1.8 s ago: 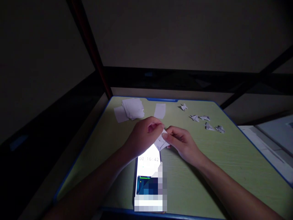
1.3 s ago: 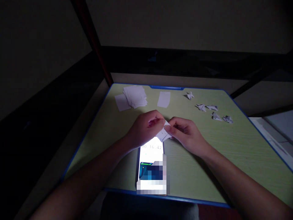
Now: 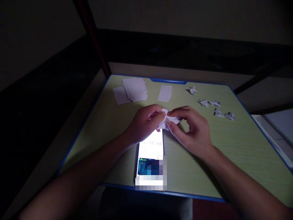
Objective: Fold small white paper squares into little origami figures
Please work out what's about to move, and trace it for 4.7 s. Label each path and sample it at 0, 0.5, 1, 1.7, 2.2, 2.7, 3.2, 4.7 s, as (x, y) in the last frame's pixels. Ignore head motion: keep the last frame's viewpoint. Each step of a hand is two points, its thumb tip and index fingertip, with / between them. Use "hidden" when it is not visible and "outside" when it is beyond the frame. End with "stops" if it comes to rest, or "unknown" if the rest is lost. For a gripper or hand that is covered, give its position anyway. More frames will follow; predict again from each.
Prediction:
left hand: (165, 115)/(164, 121) (164, 112)/(162, 120) (164, 118)/(167, 118) (166, 115)/(165, 122) (166, 114)/(162, 124) (165, 117)/(163, 125) (165, 115)/(163, 125) (168, 118)/(170, 122)
right hand: (167, 125)/(168, 118) (168, 124)/(166, 117) (171, 123)/(166, 118) (170, 124)/(166, 121) (168, 125)/(166, 122) (170, 124)/(170, 123) (166, 127)/(169, 123) (170, 124)/(172, 124)

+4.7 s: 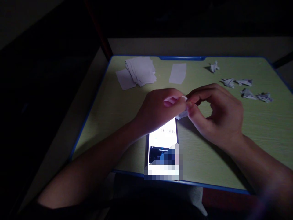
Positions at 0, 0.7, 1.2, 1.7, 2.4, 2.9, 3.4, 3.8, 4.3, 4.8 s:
partly folded white origami paper: (184, 109) (180, 110) (181, 109) (180, 111) (182, 107) (178, 104) (180, 106) stops
left hand: (184, 100)/(185, 106) (180, 101)/(183, 106) (180, 102)/(179, 111) (178, 105)/(177, 113) (178, 101)/(179, 104) (176, 96)/(177, 102) (175, 100)/(176, 103) (181, 100)/(180, 101) (180, 98)/(180, 102) (179, 100)/(178, 103)
right hand: (186, 108)/(189, 108) (184, 109)/(187, 107) (184, 109)/(186, 106) (183, 109)/(182, 108) (182, 105)/(185, 104) (183, 103)/(182, 101) (184, 104)/(183, 105) (184, 104)/(187, 104) (185, 102)/(186, 105) (181, 105)/(184, 107)

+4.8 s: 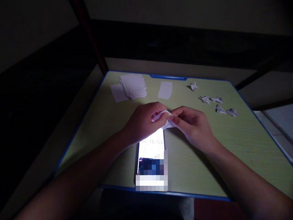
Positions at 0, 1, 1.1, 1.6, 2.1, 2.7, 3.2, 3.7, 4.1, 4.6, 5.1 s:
partly folded white origami paper: (167, 120) (168, 120) (168, 120) (168, 125) (168, 124) (167, 125) (173, 121) stops
left hand: (166, 115)/(165, 118) (168, 113)/(165, 119) (168, 113)/(165, 118) (168, 115)/(166, 120) (169, 114)/(165, 120) (166, 113)/(165, 117) (170, 116)/(170, 116) (169, 120)/(164, 124) (170, 123)/(171, 117) (171, 123)/(173, 118) (168, 119)/(170, 119)
right hand: (167, 120)/(170, 121) (170, 117)/(172, 122) (170, 117)/(172, 122) (171, 118)/(175, 128) (171, 117)/(174, 126) (167, 122)/(172, 125) (171, 117)/(176, 119) (171, 115)/(175, 122) (173, 115)/(177, 124) (176, 114)/(179, 119) (173, 113)/(173, 119)

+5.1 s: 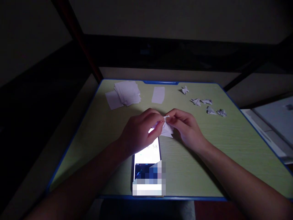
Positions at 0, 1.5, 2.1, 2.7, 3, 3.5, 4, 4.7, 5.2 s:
partly folded white origami paper: (166, 127) (163, 129) (162, 125) (164, 126) (164, 132) (164, 128) (161, 122) (165, 131) (166, 137)
left hand: (161, 123)/(163, 123) (161, 126)/(160, 123) (159, 123)/(158, 124) (161, 123)/(160, 125) (162, 126)/(161, 129) (161, 123)/(160, 127) (160, 119)/(156, 123) (162, 124)/(160, 130) (163, 130)/(159, 135)
right hand: (166, 118)/(167, 122) (163, 121)/(164, 125) (165, 119)/(164, 123) (166, 122)/(166, 124) (166, 125)/(167, 128) (165, 121)/(166, 125) (164, 123)/(167, 127) (165, 126)/(173, 136) (164, 131)/(172, 139)

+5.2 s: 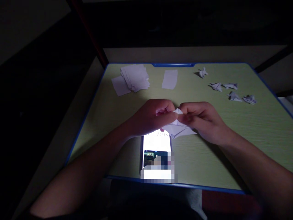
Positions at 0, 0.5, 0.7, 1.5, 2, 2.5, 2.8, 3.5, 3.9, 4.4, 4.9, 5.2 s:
partly folded white origami paper: (178, 125) (175, 118) (173, 117) (174, 107) (175, 99) (171, 106) (169, 106) (173, 113) (174, 114) (178, 117) stops
left hand: (175, 118)/(170, 122) (172, 113)/(163, 121) (170, 112)/(162, 121) (170, 101)/(163, 110) (168, 97)/(163, 105) (168, 99)/(166, 105) (166, 99)/(162, 105) (173, 105)/(169, 112) (173, 105)/(171, 112) (175, 109)/(174, 114) (177, 108)/(171, 116) (176, 109)/(170, 117)
right hand: (176, 119)/(185, 128) (177, 109)/(179, 119) (174, 110)/(177, 118) (171, 117)/(175, 123) (176, 106)/(178, 112) (170, 112)/(179, 119) (174, 106)/(175, 114) (173, 110)/(178, 113) (173, 111)/(183, 115) (176, 111)/(186, 116) (177, 112)/(183, 114) (176, 113)/(181, 113)

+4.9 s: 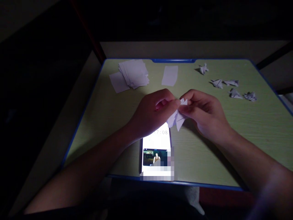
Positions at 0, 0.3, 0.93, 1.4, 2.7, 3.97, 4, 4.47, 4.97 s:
partly folded white origami paper: (178, 114) (180, 115) (179, 117) (180, 116) (179, 91) (185, 97) (185, 97) (186, 98) (187, 100)
left hand: (177, 104)/(171, 112) (176, 106)/(170, 114) (175, 105)/(168, 115) (178, 102)/(168, 116) (171, 94)/(168, 97) (175, 100)/(172, 104) (175, 100)/(172, 104) (176, 102)/(173, 105) (176, 103)/(174, 105)
right hand: (177, 108)/(184, 110) (176, 110)/(181, 110) (174, 112)/(180, 113) (176, 111)/(181, 112) (175, 150)/(179, 132) (167, 155)/(168, 133) stops

